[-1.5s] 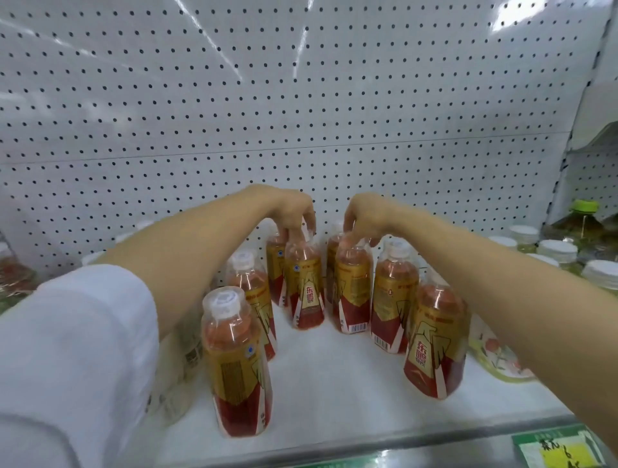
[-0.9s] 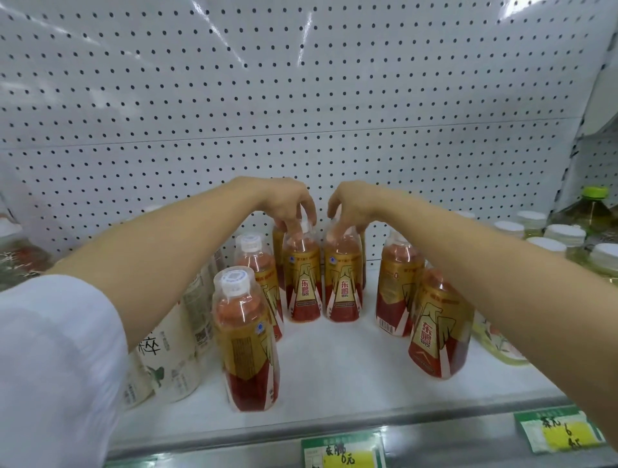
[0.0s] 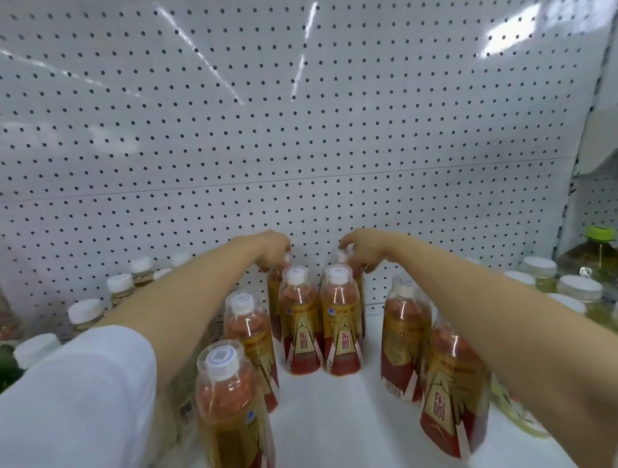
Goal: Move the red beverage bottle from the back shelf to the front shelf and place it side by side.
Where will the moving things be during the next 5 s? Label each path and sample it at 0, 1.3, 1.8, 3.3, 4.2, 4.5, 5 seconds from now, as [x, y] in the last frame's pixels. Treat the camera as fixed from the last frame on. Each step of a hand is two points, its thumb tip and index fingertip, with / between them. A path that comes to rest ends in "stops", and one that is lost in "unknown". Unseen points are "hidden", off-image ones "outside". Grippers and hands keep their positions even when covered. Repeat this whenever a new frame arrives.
red drink bottle with gold label: [300, 323] [301, 367] [304, 358] [295, 301] stops
red drink bottle with gold label: [341, 323] [353, 381] [354, 385] outside stops
red drink bottle with gold label: [233, 420] [233, 420] [233, 420] [252, 400] [302, 370] [304, 373] [306, 363]
red drink bottle with gold label: [456, 391] [456, 391] [456, 391] [449, 373] [372, 371] [369, 368] [364, 362]
left hand: [284, 260]/[288, 249] [309, 308]/[307, 282] [305, 327]/[312, 276] [296, 455]/[243, 419] [328, 431]/[284, 387] [333, 405]/[276, 376] [321, 394]/[281, 363]
right hand: [351, 267]/[340, 247] [365, 312]/[329, 288] [350, 325]/[327, 277] [419, 414]/[461, 359] [372, 417]/[382, 362] [369, 414]/[378, 359] [363, 403]/[373, 353]

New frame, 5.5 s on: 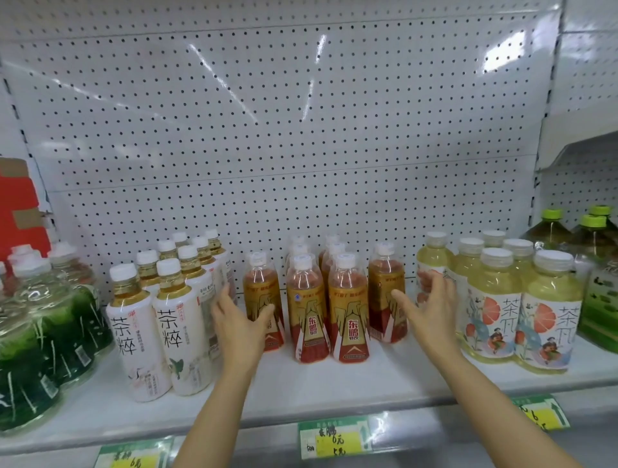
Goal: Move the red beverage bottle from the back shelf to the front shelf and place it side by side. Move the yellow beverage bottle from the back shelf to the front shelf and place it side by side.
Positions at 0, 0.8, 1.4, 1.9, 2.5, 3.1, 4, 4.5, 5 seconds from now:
red drink bottle with gold label: [263, 302] [280, 346] [313, 332] [309, 332] [306, 328] stops
red drink bottle with gold label: [387, 293] [404, 336] [360, 333] [354, 331] [341, 328] stops
yellow tea bottle with grapefruit label: [492, 306] [492, 306] [492, 306] [492, 306] [492, 306] [509, 304] [500, 317] stops
yellow tea bottle with grapefruit label: [463, 285] [463, 285] [463, 285] [463, 285] [463, 285] [463, 285] [463, 285] [463, 285] [459, 265]
yellow tea bottle with grapefruit label: [520, 262] [520, 262] [520, 262] [520, 262] [520, 262] [520, 262] [520, 262] [520, 262] [491, 268]
left hand: [273, 304]/[228, 285] [300, 378]/[279, 341] [331, 366]/[313, 327] [315, 369]/[307, 320] [307, 348]/[279, 324] [522, 314]/[474, 282] [504, 325]/[471, 296] [485, 240]/[467, 229] [479, 255]/[473, 246]
right hand: [391, 291]/[416, 271] [412, 371]/[394, 328] [350, 367]/[358, 325] [343, 351]/[351, 308] [406, 375]/[407, 351] [555, 337]/[582, 295] [524, 340]/[528, 304] [521, 243]/[510, 228] [503, 254]/[492, 240]

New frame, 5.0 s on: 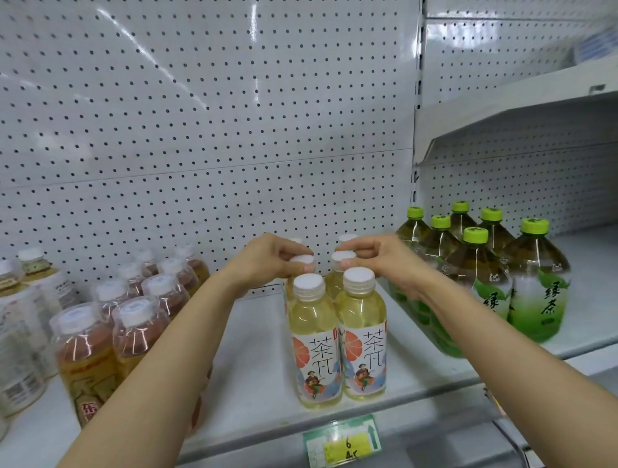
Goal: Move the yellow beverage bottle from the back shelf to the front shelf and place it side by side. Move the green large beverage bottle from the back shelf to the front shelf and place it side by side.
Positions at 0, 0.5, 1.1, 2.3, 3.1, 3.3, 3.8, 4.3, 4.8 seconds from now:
yellow tea bottle with grapefruit label: [348, 241] [348, 241] [325, 262] [331, 254] stops
large green tea bottle: [475, 290] [475, 290] [475, 290] [475, 290] [442, 294] [450, 298] [454, 303] stops
large green tea bottle: [534, 282] [534, 282] [534, 282] [534, 282] [509, 286] [512, 288] stops
large green tea bottle: [436, 253] [436, 253] [436, 253] [436, 253] [436, 253] [436, 253] [449, 245] [416, 255] [406, 257]
large green tea bottle: [494, 234] [494, 234] [494, 234] [494, 234] [494, 234] [494, 234] [502, 236] [479, 243] [461, 244]
left hand: [314, 268]/[316, 256] [291, 245]/[288, 247] [291, 254]/[297, 248] [460, 371]/[419, 316] [467, 317]/[417, 270] [483, 314]/[421, 269] [458, 224]/[438, 208] [422, 229]/[417, 219] [411, 196]/[396, 225]
right hand: [342, 265]/[337, 248] [378, 243]/[360, 252] [362, 256]/[337, 271] [499, 356]/[511, 319] [534, 310]/[538, 271] [541, 301]/[543, 268] [533, 222]/[499, 228] [508, 225]/[479, 239] [488, 220]/[464, 232]

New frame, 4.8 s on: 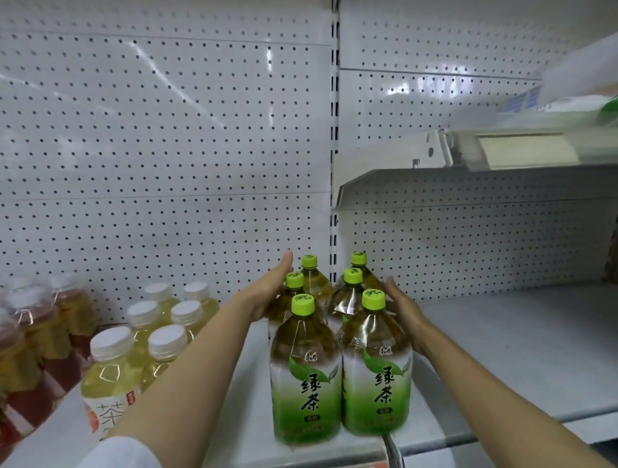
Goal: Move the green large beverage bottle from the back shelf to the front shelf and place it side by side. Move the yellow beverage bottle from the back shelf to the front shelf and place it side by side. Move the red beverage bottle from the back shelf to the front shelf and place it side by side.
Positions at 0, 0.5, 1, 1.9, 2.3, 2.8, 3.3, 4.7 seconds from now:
yellow tea bottle with grapefruit label: [114, 391] [114, 391] [114, 391] [114, 391] [114, 391] [114, 391] [136, 390] [74, 421]
yellow tea bottle with grapefruit label: [164, 359] [164, 359] [164, 359] [164, 359] [164, 359] [164, 359] [177, 394] [110, 429]
large green tea bottle: [306, 372] [306, 372] [305, 364] [312, 369] [311, 364] [318, 357] stops
left hand: [295, 245]/[297, 271] [277, 268]/[302, 288] [272, 302]/[284, 302] [341, 405]/[283, 324] [328, 404]/[281, 323] [155, 465]/[99, 430] [146, 448]/[130, 399] outside
right hand: [388, 275]/[370, 285] [371, 278]/[353, 285] [387, 301]/[360, 306] [397, 367]/[416, 313] [369, 392]/[404, 320] [272, 464]/[288, 406] [168, 444]/[209, 362] outside

